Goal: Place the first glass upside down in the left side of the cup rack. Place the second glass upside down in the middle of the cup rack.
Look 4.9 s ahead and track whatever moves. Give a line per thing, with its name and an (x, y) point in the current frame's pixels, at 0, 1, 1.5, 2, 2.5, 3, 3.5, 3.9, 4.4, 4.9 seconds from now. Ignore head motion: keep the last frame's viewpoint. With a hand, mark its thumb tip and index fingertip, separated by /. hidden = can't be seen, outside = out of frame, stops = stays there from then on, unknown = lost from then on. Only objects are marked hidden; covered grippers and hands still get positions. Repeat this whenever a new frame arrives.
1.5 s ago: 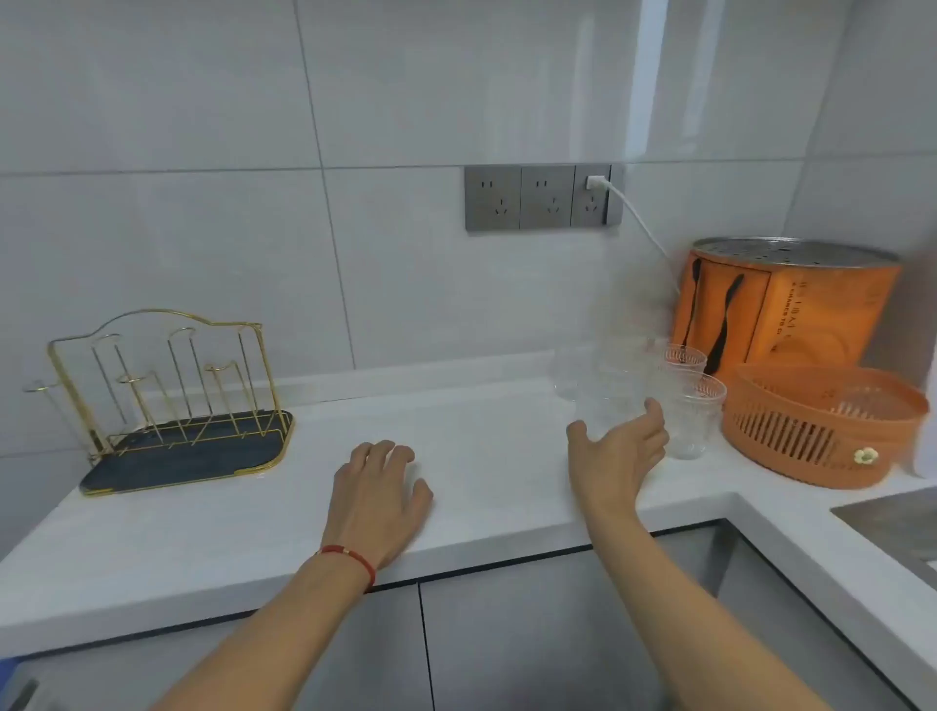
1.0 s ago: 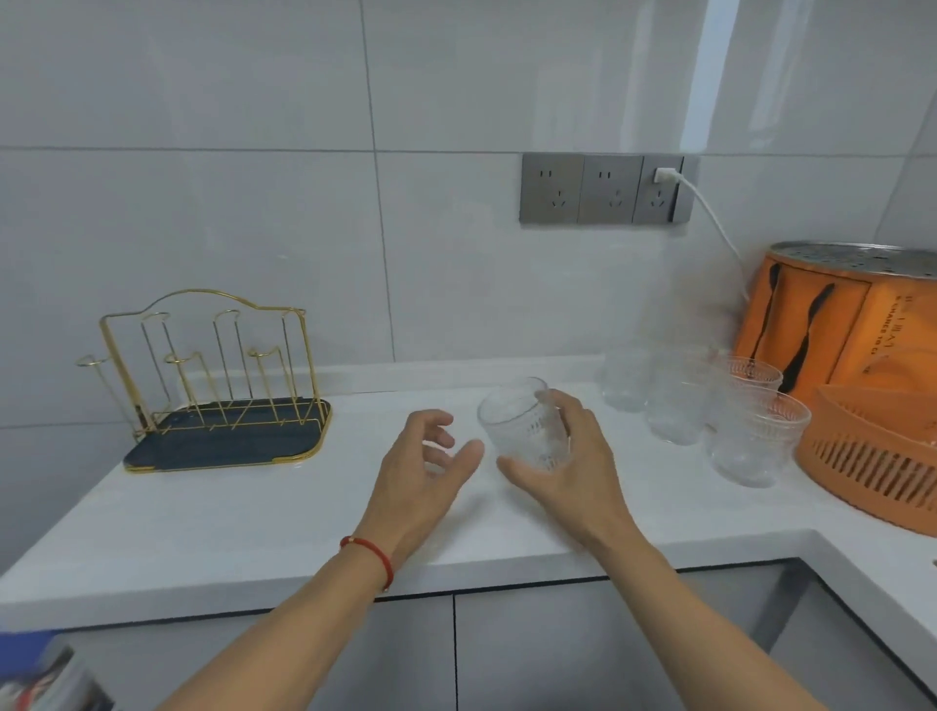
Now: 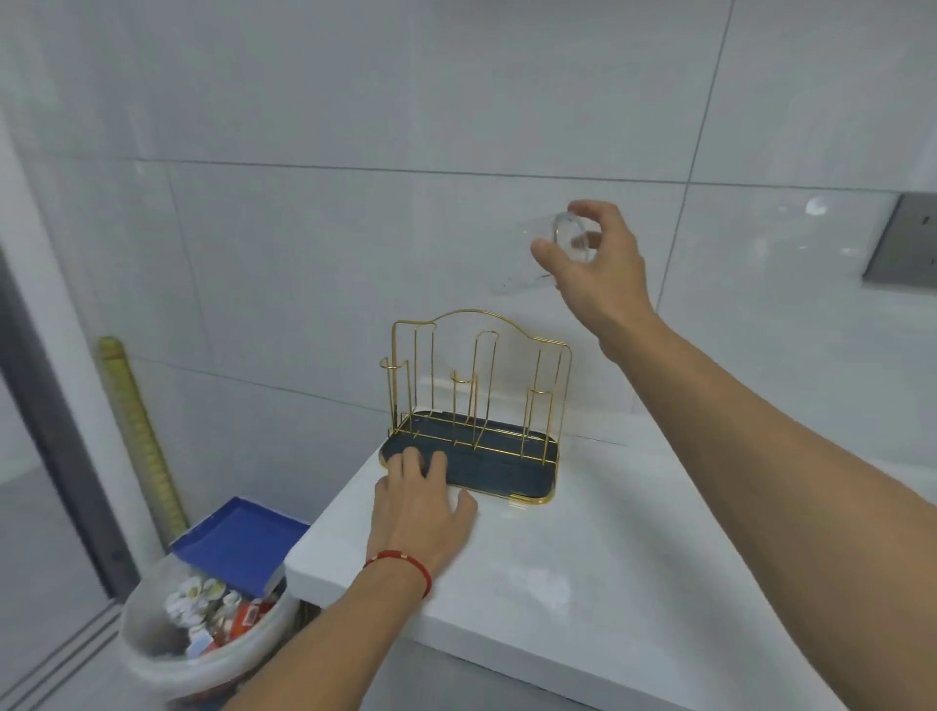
clear ribbed glass: (545, 251) (434, 348) (430, 358) stops
clear ribbed glass: outside outside outside outside outside outside (681, 489) (614, 279) (495, 314) (481, 360)
left hand: (463, 485)/(442, 462) (455, 486)/(441, 461) (465, 494)/(458, 479) (842, 610)/(832, 566) (833, 614)/(814, 556) outside/(888, 528) (616, 482)/(610, 452) (507, 507)/(494, 479) stops
right hand: (538, 241)/(569, 205) (430, 310)/(418, 302) (663, 456)/(636, 445) outside outside outside (723, 483)/(720, 459) (609, 271)/(630, 228) (478, 304)/(484, 272) (472, 356)/(465, 330)

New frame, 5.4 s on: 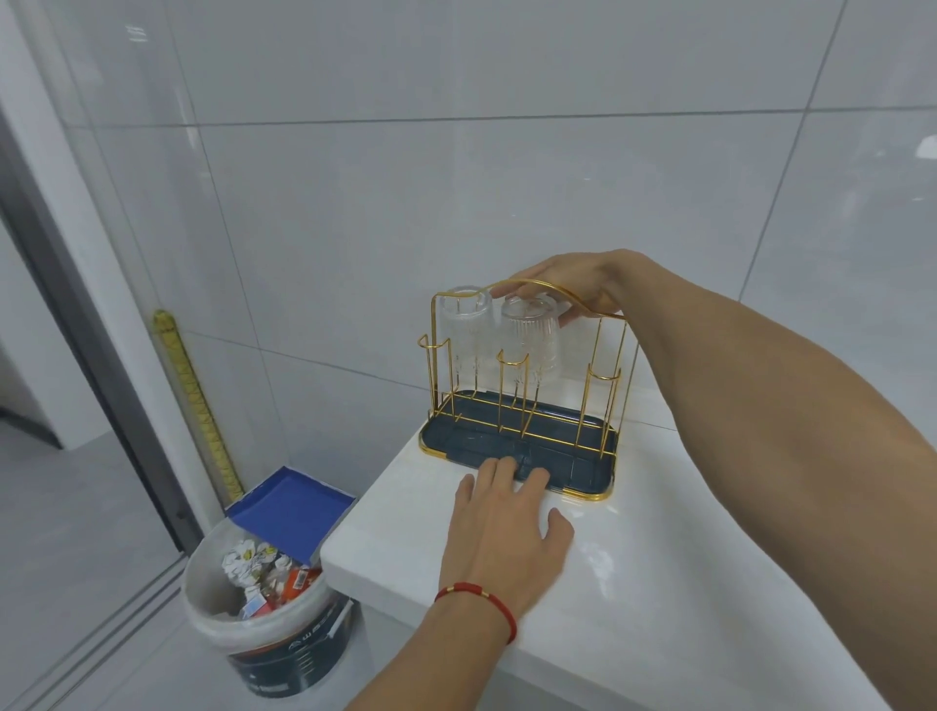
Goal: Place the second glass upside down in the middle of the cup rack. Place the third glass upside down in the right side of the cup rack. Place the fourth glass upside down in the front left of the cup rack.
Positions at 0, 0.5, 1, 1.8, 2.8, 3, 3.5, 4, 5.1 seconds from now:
clear ribbed glass: outside outside outside outside (785, 302) (692, 269) (612, 331) (603, 354) (603, 354)
left hand: (554, 507)/(540, 470) (557, 506)/(546, 472) (891, 600)/(881, 546) outside (619, 525)/(594, 488) (614, 525)/(591, 487) (613, 526)/(591, 490) (608, 524)/(590, 488) outside
right hand: (515, 299)/(497, 297) (702, 295)/(658, 284) outside outside (785, 302)/(805, 253) (693, 270)/(710, 218) (619, 327)/(607, 285) (640, 338)/(629, 298) outside

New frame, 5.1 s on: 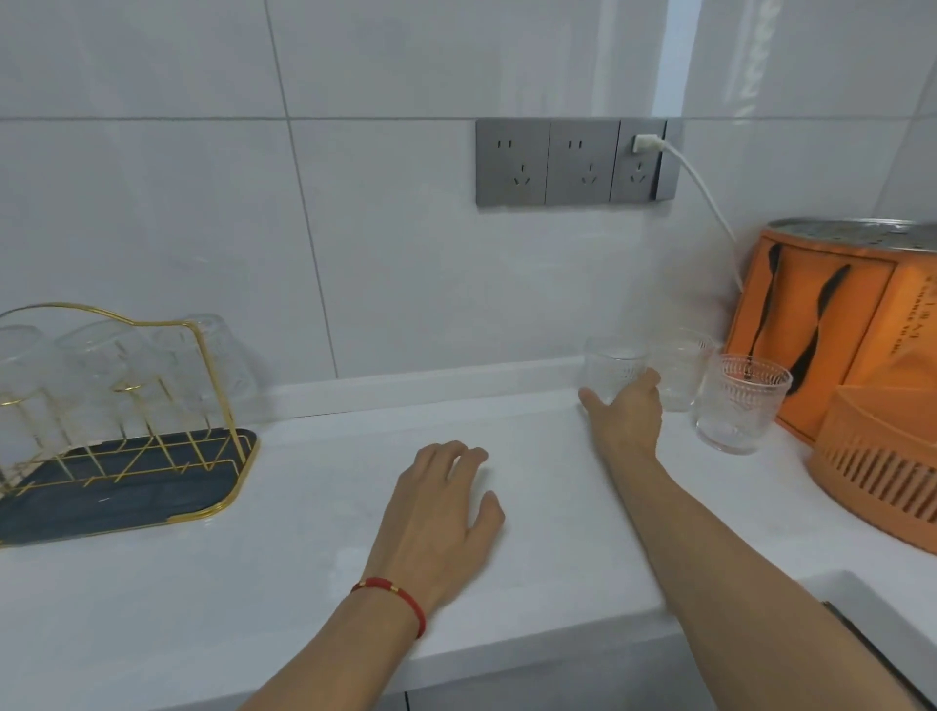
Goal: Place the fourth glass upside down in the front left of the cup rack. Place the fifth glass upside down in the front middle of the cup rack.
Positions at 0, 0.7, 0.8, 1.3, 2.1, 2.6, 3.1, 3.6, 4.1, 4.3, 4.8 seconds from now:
clear ribbed glass: (615, 372) (360, 471) (320, 480) (51, 371) (33, 439) (24, 439) stops
clear ribbed glass: (739, 402) (739, 402) (739, 402) (739, 402) (739, 402) (739, 402) (739, 402) (734, 393) (559, 458) (459, 502) (243, 475)
left hand: (485, 488)/(484, 451) (314, 468)/(281, 423) (253, 478)/(234, 432) (87, 569)/(100, 511) (91, 571)/(95, 513) (74, 573)/(70, 540) (513, 482)/(507, 444) (536, 493)/(526, 449) (546, 473)/(487, 402) (448, 482)/(403, 420) (144, 542)/(133, 497)
right hand: (584, 390)/(640, 380) (350, 510)/(375, 408) (330, 462)/(327, 432) outside outside (337, 488)/(306, 463) (698, 443)/(735, 419) (688, 411)/(773, 411) (526, 507)/(591, 423) (428, 564)/(478, 445) (269, 456)/(284, 421)

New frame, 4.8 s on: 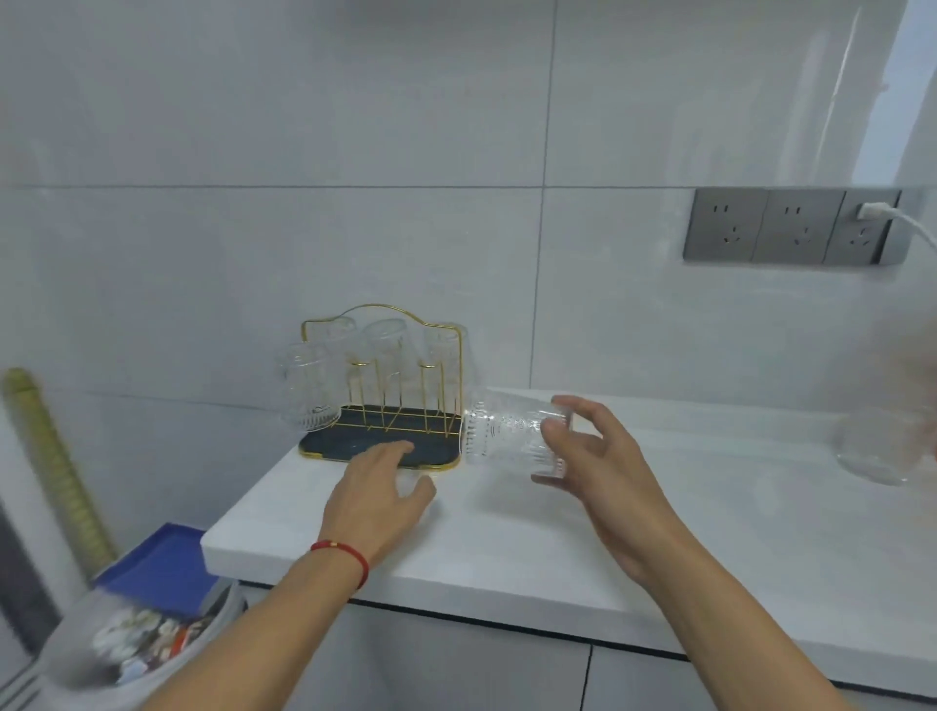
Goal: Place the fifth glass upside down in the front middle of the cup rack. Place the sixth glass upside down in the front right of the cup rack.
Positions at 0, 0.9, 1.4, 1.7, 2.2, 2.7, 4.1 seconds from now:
clear ribbed glass: (515, 434) (367, 391) stops
clear ribbed glass: (883, 441) (883, 441) (883, 441) (883, 441) (883, 441) (847, 427) (428, 373)
left hand: (423, 471)/(410, 441) (418, 505)/(415, 456) (416, 507)/(422, 461) (523, 494)/(518, 452) (688, 503)/(677, 459) (691, 502)/(679, 449) (456, 498)/(442, 471)
right hand: (544, 422)/(545, 403) (343, 362)/(350, 335) (464, 404)/(448, 385) (711, 465)/(701, 437) (841, 450)/(932, 428) (808, 437)/(878, 429) (416, 356)/(435, 312)

